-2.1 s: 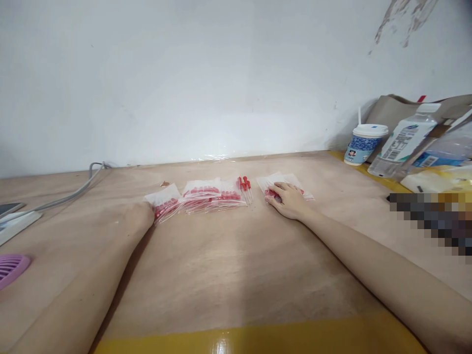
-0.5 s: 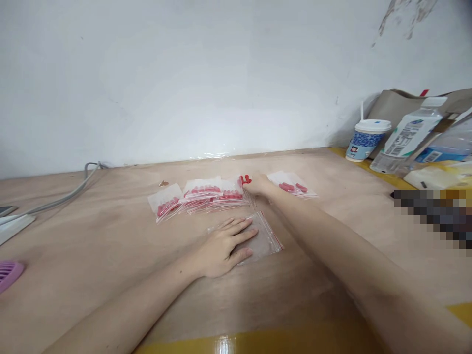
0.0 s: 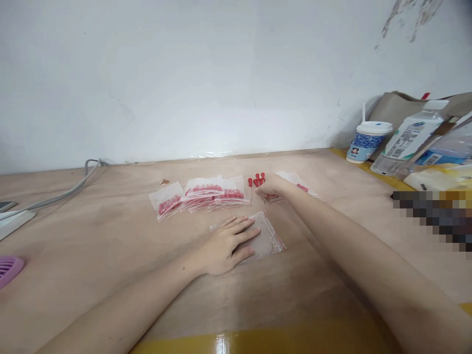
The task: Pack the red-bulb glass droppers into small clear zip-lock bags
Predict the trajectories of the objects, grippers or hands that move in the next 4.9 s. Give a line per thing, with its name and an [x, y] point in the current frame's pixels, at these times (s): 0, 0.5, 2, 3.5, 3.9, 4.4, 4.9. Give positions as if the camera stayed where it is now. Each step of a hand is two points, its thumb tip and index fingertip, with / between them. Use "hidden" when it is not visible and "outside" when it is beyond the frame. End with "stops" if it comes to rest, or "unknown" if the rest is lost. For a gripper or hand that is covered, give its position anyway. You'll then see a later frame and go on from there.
clear zip-lock bag: [254, 237] [255, 238] [257, 235] [258, 234] [260, 234] [262, 234] [265, 236]
red-bulb glass dropper: [264, 183] [297, 193] [287, 234] [271, 245] stops
right hand: [260, 192]/[259, 191] [287, 200]/[296, 175] [293, 239]/[289, 233] [280, 230]/[287, 233] [281, 232]/[283, 225] [262, 185]/[264, 188] [255, 175]/[262, 180]

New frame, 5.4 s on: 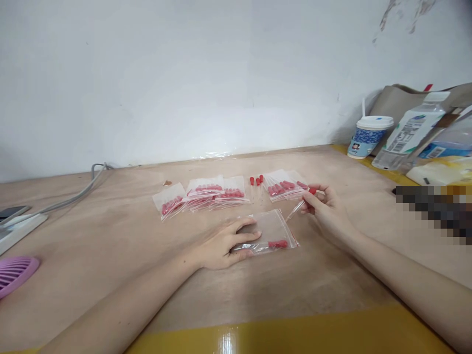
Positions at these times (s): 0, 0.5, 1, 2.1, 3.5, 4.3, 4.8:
red-bulb glass dropper: [302, 203] [285, 229] [269, 233] stops
red-bulb glass dropper: [262, 184] [262, 184] [262, 184] [262, 184] [306, 202] [292, 214] [277, 229]
left hand: [251, 254]/[263, 235] [251, 253]/[260, 224] [252, 254]/[260, 223] [251, 247]/[263, 228] unknown
right hand: [303, 193]/[310, 189] [296, 230]/[294, 227] [281, 233]/[290, 237] [285, 229]/[285, 232] [313, 180]/[313, 187] [302, 204]/[303, 201] [290, 232]/[287, 228]

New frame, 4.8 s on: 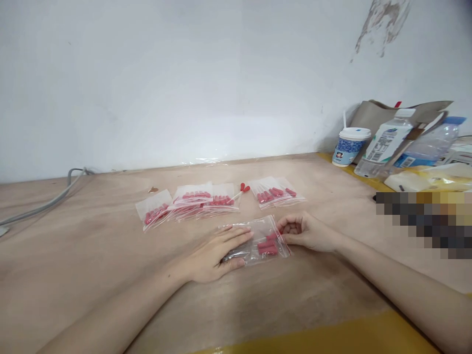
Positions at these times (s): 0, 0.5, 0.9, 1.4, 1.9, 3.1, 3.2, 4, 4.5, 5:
red-bulb glass dropper: [242, 193] [242, 193] [242, 193] [240, 194] [249, 183] [277, 230] [275, 231] [257, 236] stops
red-bulb glass dropper: [241, 193] [241, 193] [241, 193] [241, 193] [241, 193] [241, 193] [241, 193] [241, 193] [248, 180] [298, 210]
left hand: [244, 262]/[255, 235] [243, 261]/[254, 234] [242, 261]/[255, 237] [240, 257]/[250, 244] [241, 258]/[252, 240] [241, 256]/[252, 235] [241, 256]/[252, 235] [240, 256]/[245, 242] [240, 258]/[250, 238] [240, 257]/[250, 238]
right hand: [278, 242]/[276, 237] [270, 231]/[275, 232] [276, 208]/[278, 208] [246, 193]/[235, 189] [254, 184]/[250, 185] [288, 232]/[283, 231] [285, 232]/[282, 229] [260, 192]/[260, 194] [250, 174]/[249, 171] [306, 196]/[312, 194]

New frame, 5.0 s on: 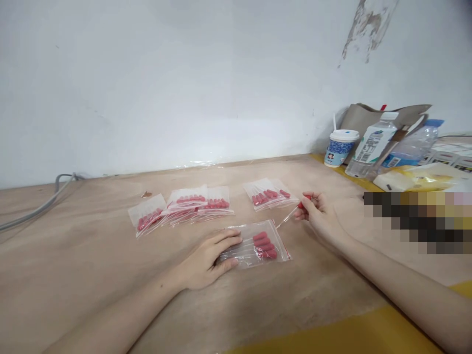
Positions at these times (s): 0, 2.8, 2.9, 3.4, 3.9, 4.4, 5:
clear zip-lock bag: [255, 245] [255, 244] [255, 243] [256, 245] [265, 238] [262, 210] [242, 200]
red-bulb glass dropper: [291, 212] [248, 234] [248, 234] hidden hidden hidden hidden
zip-lock bag of red droppers: [281, 192] [281, 192] [281, 192] [281, 192] [281, 192] [288, 190] [292, 191]
zip-lock bag of red droppers: [262, 195] [262, 195] [262, 195] [262, 195] [262, 195] [272, 191] [274, 192]
left hand: [235, 261]/[245, 241] [235, 262]/[245, 238] [235, 261]/[245, 238] [231, 249]/[238, 234] [262, 268]/[261, 242] [266, 226]/[264, 219] [241, 216]/[233, 203]

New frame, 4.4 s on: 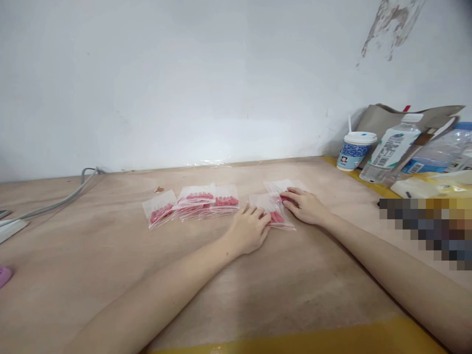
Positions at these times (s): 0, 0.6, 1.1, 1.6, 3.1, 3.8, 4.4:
clear zip-lock bag: [269, 210] [250, 199] [249, 200] [234, 181] hidden hidden hidden
zip-lock bag of red droppers: [296, 192] [301, 193] [290, 193] [277, 192] [263, 196] stops
zip-lock bag of red droppers: [280, 192] [282, 193] [279, 194] [264, 194] [232, 199] stops
stack of bagged red droppers: [199, 202] [197, 201] [189, 201] stops
left hand: [272, 226]/[271, 219] [247, 215]/[240, 202] [240, 215]/[249, 200] [224, 187]/[235, 182] [263, 216]/[263, 203] [275, 211]/[275, 206] [280, 206]/[278, 208]
right hand: [285, 201]/[280, 195] [270, 210]/[263, 208] [285, 193]/[292, 186] [268, 192]/[269, 188] [290, 212]/[280, 201] [285, 205]/[283, 208] [285, 205]/[283, 209]

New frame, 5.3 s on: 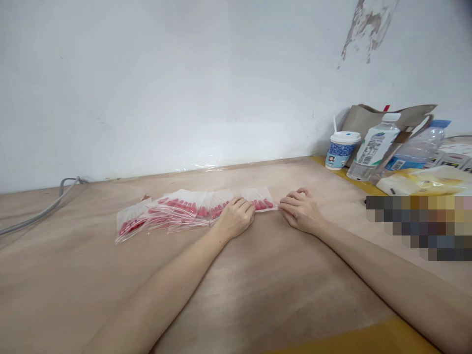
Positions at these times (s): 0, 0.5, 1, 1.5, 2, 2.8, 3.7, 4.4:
zip-lock bag of red droppers: [258, 201] [259, 200] [268, 200] [291, 195] stops
zip-lock bag of red droppers: [219, 205] [219, 205] [227, 203] [249, 202] [247, 202] [245, 201] [247, 203] [249, 200]
left hand: [254, 209]/[252, 213] [253, 213]/[248, 212] [239, 222]/[239, 207] [251, 219]/[253, 205] [243, 218]/[244, 219] [259, 211]/[258, 216] [239, 215]/[233, 218] [228, 208]/[226, 204]
right hand: [281, 207]/[278, 210] [283, 208]/[282, 211] [267, 224]/[261, 205] [282, 214]/[279, 202] [268, 208]/[269, 211] [264, 209]/[266, 212] [269, 210]/[267, 213] [269, 204]/[265, 207]

